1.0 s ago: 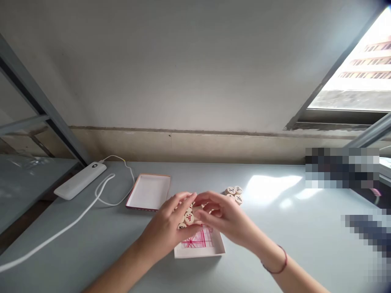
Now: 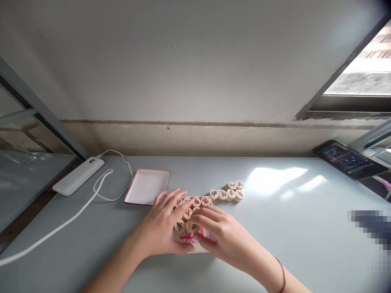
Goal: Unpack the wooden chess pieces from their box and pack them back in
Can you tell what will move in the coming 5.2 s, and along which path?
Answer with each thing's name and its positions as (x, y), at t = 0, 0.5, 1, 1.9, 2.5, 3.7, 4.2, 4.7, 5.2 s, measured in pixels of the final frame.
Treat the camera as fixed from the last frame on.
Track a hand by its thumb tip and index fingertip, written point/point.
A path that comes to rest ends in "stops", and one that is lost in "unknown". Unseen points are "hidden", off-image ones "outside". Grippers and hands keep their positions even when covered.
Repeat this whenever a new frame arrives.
wooden chess piece, black character: (232, 185) (232, 185) (230, 180) (200, 212) (203, 210) (205, 228) (199, 225) stops
left hand: (190, 246)/(195, 203) (188, 256)/(198, 203) (187, 257)/(198, 206) (199, 225)/(196, 198) (194, 220)/(202, 209) (198, 240)/(196, 205) (196, 250)/(198, 208) (199, 256)/(205, 218) (204, 217)/(209, 199)
right hand: (198, 230)/(190, 230) (210, 203)/(205, 201) (225, 184)/(225, 183) (196, 216)/(191, 204) (201, 216)/(197, 211) (208, 233)/(205, 230) (207, 233)/(201, 226) (234, 182)/(241, 186) (227, 183)/(229, 185)

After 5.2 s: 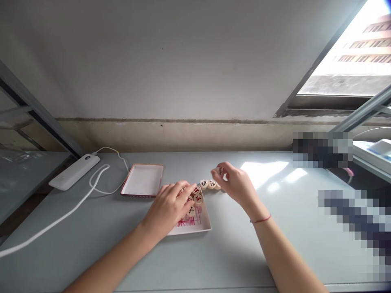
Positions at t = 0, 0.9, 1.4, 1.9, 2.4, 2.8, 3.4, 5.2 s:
wooden chess piece, black horse character: (219, 173) (205, 183) (200, 209) stops
wooden chess piece, black character: (203, 184) (203, 184) (203, 184) (204, 182) (205, 180) (193, 196) (194, 193) (173, 225)
left hand: (194, 201)/(198, 186) (199, 213)/(200, 215) (190, 235)/(192, 195) (185, 242)/(192, 194) (193, 242)/(193, 194) (191, 202)/(194, 191) (177, 232)/(175, 231) unknown
right hand: (214, 172)/(217, 174) (205, 189)/(203, 187) (206, 213)/(198, 209) (211, 191)/(199, 181) (206, 184)/(201, 179) (190, 200)/(189, 195) (192, 199)/(191, 192) (191, 207)/(188, 211)

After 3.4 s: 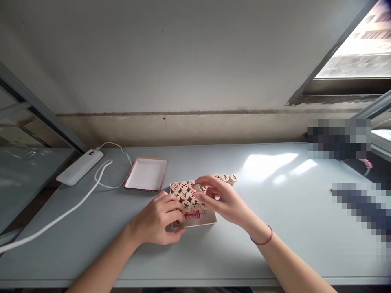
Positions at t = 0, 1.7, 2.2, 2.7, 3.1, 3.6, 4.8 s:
wooden chess piece, black character: (199, 188) (178, 219) stops
wooden chess piece, black character: (217, 177) (217, 177) (217, 177) (216, 177) (200, 190) (199, 191) (187, 217)
right hand: (197, 194)/(195, 187) (195, 202)/(193, 206) (220, 180)/(214, 168) (214, 180)/(209, 176) (195, 192)/(194, 187) (197, 195)/(195, 190) (190, 221)/(192, 225)

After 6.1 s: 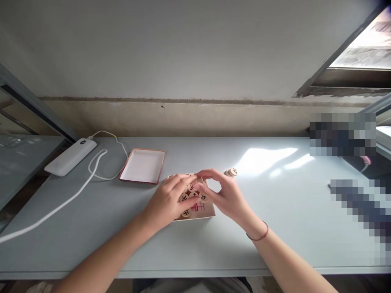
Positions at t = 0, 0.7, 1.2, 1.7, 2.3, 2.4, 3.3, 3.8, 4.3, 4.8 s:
wooden chess piece, black character: (200, 181) (211, 174) (207, 184) (197, 209) hidden hidden hidden hidden hidden hidden
wooden chess piece, black character: (233, 172) (233, 172) (233, 172) (233, 172) (234, 171) (234, 173) (205, 190) (212, 178) (210, 183) (209, 184)
left hand: (197, 194)/(200, 179) (199, 214)/(199, 214) (196, 221)/(197, 210) (189, 222)/(193, 204) (204, 223)/(204, 207) (204, 214)/(205, 205) (205, 201)/(203, 197) (214, 223)/(210, 214) (211, 217)/(210, 217) (208, 209)/(211, 209)
right hand: (198, 183)/(198, 178) (209, 174)/(209, 172) (210, 191)/(201, 188) (198, 215)/(205, 214) (230, 174)/(225, 167) (231, 173)/(224, 172) (204, 196)/(201, 189) (212, 182)/(209, 177) (209, 189)/(206, 184) (209, 189)/(205, 185)

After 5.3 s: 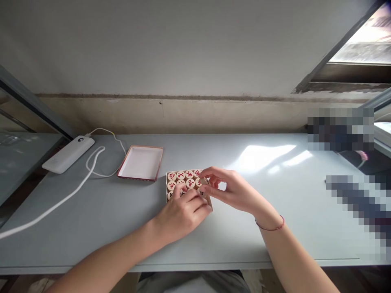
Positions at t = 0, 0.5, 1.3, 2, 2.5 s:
Chinese chess box lid: (141, 163) (141, 163) (164, 147) (186, 177) (187, 196)
wooden chess piece, black character: (204, 181) (204, 204) (203, 205) (203, 205) hidden
left hand: (203, 206)/(207, 209) (192, 213)/(191, 207) (154, 159)/(156, 164) (169, 176)/(168, 168) (168, 204)/(171, 189)
right hand: (203, 188)/(200, 183) (206, 210)/(203, 208) (206, 175)/(205, 166) (200, 172)/(196, 163) (202, 202)/(194, 187)

